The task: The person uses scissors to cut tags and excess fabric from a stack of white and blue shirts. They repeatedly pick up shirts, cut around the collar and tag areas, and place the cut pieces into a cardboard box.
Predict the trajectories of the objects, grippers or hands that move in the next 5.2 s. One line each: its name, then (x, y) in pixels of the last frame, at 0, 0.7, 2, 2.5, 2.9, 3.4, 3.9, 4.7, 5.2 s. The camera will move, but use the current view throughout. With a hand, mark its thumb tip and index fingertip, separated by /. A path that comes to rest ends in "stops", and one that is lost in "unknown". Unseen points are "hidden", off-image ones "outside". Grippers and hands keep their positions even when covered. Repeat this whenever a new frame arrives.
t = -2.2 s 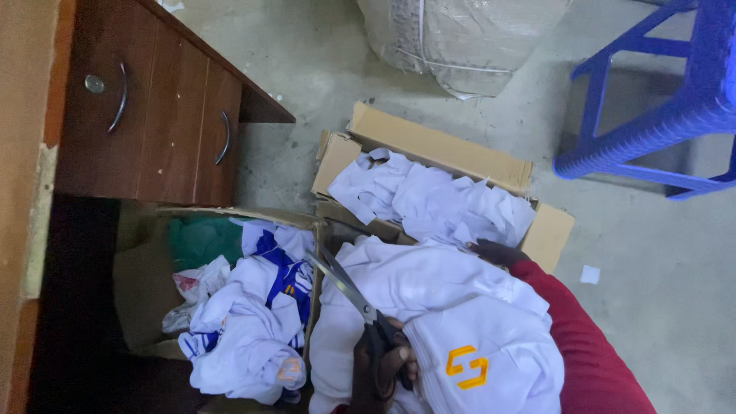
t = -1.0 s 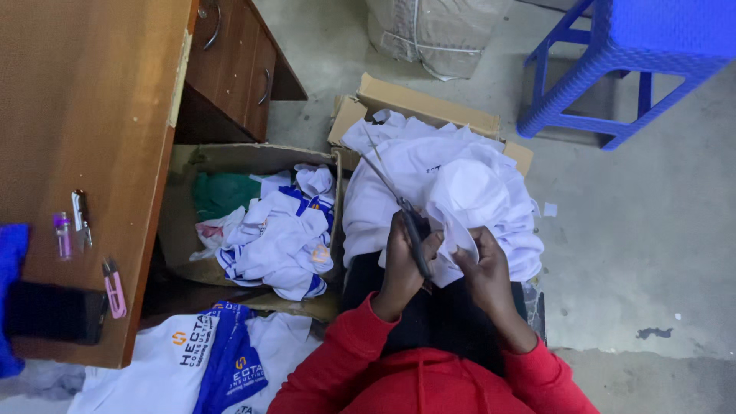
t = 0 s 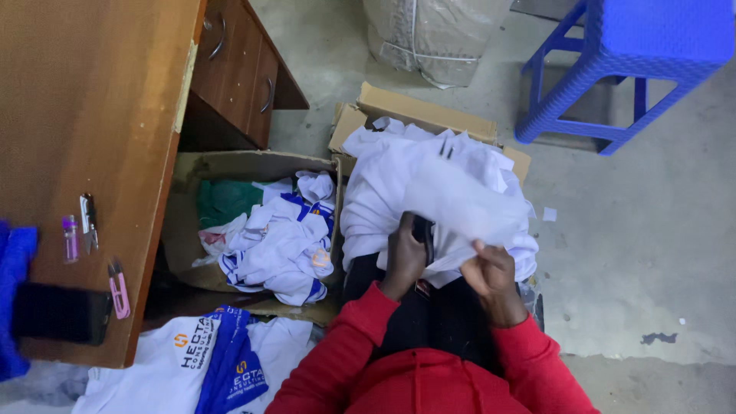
black-handled scissors: (425, 219) (390, 209) (464, 222) (492, 228) (477, 226) (545, 320) (431, 117) (405, 150) (393, 165)
white shirt with orange logo: (437, 201) (437, 201) (434, 197) (434, 200) (433, 198) (439, 204) (446, 209) (455, 263) (451, 255)
white fabric offcut strip: hidden (451, 234) (489, 244) (510, 253) (545, 275) (520, 281) (507, 322) (517, 309) (512, 286)
left hand: (436, 239)/(434, 220) (422, 245)/(408, 230) (471, 259)/(455, 236) (490, 263)/(476, 237) (479, 255)/(466, 230) (521, 336)/(529, 313) (440, 162)/(438, 139) (432, 183)/(425, 181) (387, 192)/(381, 174)
right hand: (481, 244)/(482, 211) (496, 263)/(494, 258) (484, 263)/(489, 263) (496, 273)/(504, 282) (555, 275)/(555, 273) (544, 261)/(475, 273) (499, 309)/(503, 302) (547, 265)/(546, 270) (510, 275)/(518, 281)

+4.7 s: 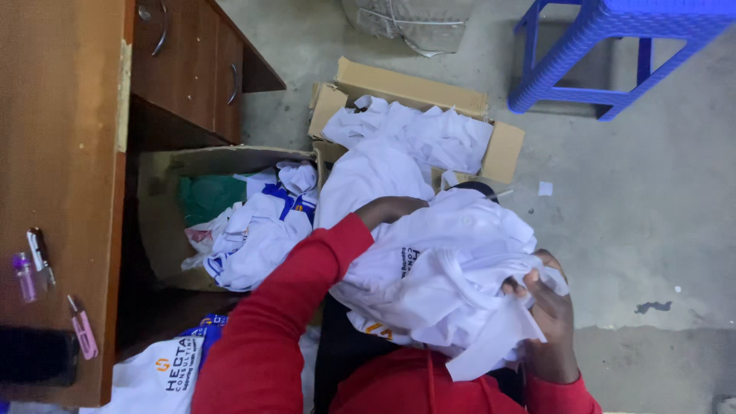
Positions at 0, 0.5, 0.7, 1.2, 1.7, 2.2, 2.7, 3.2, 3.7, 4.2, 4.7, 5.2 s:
black-handled scissors: (379, 155) (370, 168) (348, 192) (325, 244) (395, 322) (410, 300) (406, 298) (412, 285) (405, 264) (388, 288) (384, 314) (399, 280)
white shirt with orange logo: (443, 265) (436, 263) (427, 254) (414, 258) (398, 250) (396, 256) (390, 255) (403, 249) (396, 253) (400, 253) (389, 253) (385, 246)
white fabric offcut strip: (504, 328) (499, 299) (499, 276) (515, 311) (486, 288) (473, 303) (439, 317) (545, 267) (502, 326) (446, 321) (438, 313) (431, 325)
left hand: (414, 185)/(406, 181) (366, 198)/(359, 178) (358, 223)/(346, 216) (345, 281)/(344, 258) (375, 361)/(397, 334) (399, 338)/(398, 327) (404, 348)/(407, 329) (416, 341)/(410, 328) (430, 310)/(424, 286) (401, 320)/(402, 294) (370, 365)/(381, 333) (396, 329)/(391, 316)
right hand: (534, 280)/(533, 284) (497, 289)/(505, 293) (494, 258)/(504, 267) (501, 287)/(505, 288) (472, 271)/(469, 263) (458, 294)/(454, 294) (439, 306)/(430, 288) (514, 269)/(506, 253) (473, 293)/(475, 294) (470, 257)/(464, 268) (453, 247)/(438, 260) (440, 264)/(443, 283)

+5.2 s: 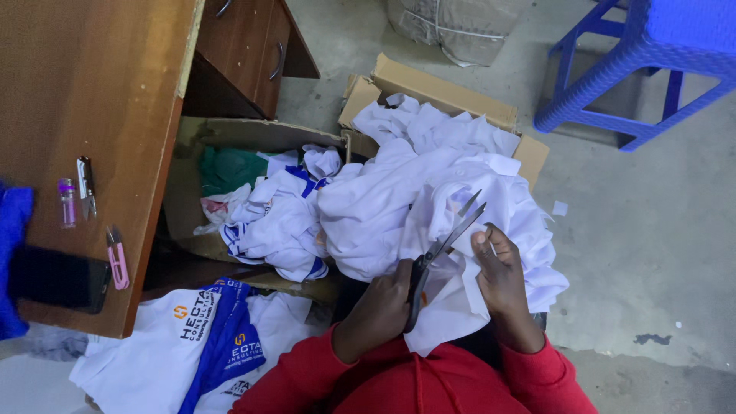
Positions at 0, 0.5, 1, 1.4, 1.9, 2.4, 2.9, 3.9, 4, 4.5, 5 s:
black-handled scissors: (432, 253) (402, 209) (382, 185) (467, 307) (428, 227) (292, 199) (263, 215) (427, 197) (423, 197) (467, 195) (454, 201)
white shirt with orange logo: (431, 213) (440, 216) (436, 214) (435, 238) (435, 247) (348, 229) (300, 226) (282, 231) stops
white fabric offcut strip: (462, 297) (467, 292) (495, 320) (496, 319) (498, 317) (499, 315) (569, 202) (475, 138) (475, 135) (497, 139) (497, 139)
left hand: (424, 299)/(420, 287) (440, 242)/(401, 208) (410, 236)/(393, 195) (439, 360)/(462, 318) (457, 284)/(422, 233) (299, 229)/(289, 206) (273, 240)/(257, 240) (437, 227)/(432, 219) (436, 227)/(433, 216) (474, 244)/(469, 221) (476, 253)/(454, 206)
right hand: (480, 238)/(478, 259) (479, 257)/(486, 276) (489, 263)/(488, 254) (465, 254)/(453, 245) (486, 254)/(466, 250) (506, 247)/(478, 250) (671, 152)/(627, 158) (483, 137)/(488, 126) (495, 141)/(493, 146) (459, 261)/(490, 233) (498, 261)/(486, 242)

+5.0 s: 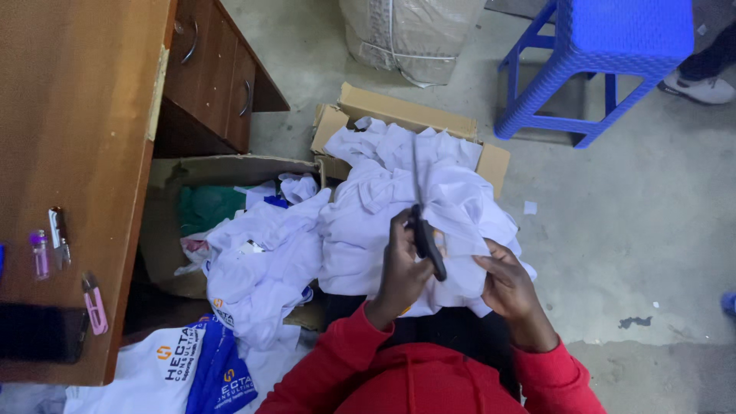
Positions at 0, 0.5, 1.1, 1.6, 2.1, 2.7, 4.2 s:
black-handled scissors: (419, 214) (409, 206) (373, 232) (373, 230) (370, 236) (336, 224) (437, 214)
left hand: (445, 260)/(420, 219) (432, 248)/(428, 228) (426, 270)/(405, 241) (430, 263)/(398, 241) (415, 263)/(387, 248) (397, 269)/(378, 238) (441, 251)/(430, 222)
right hand: (468, 265)/(455, 248) (502, 261)/(448, 265) (439, 257)/(445, 238) (430, 253)/(449, 234) (401, 248)/(430, 246) (399, 250)/(417, 253) (464, 246)/(463, 253)

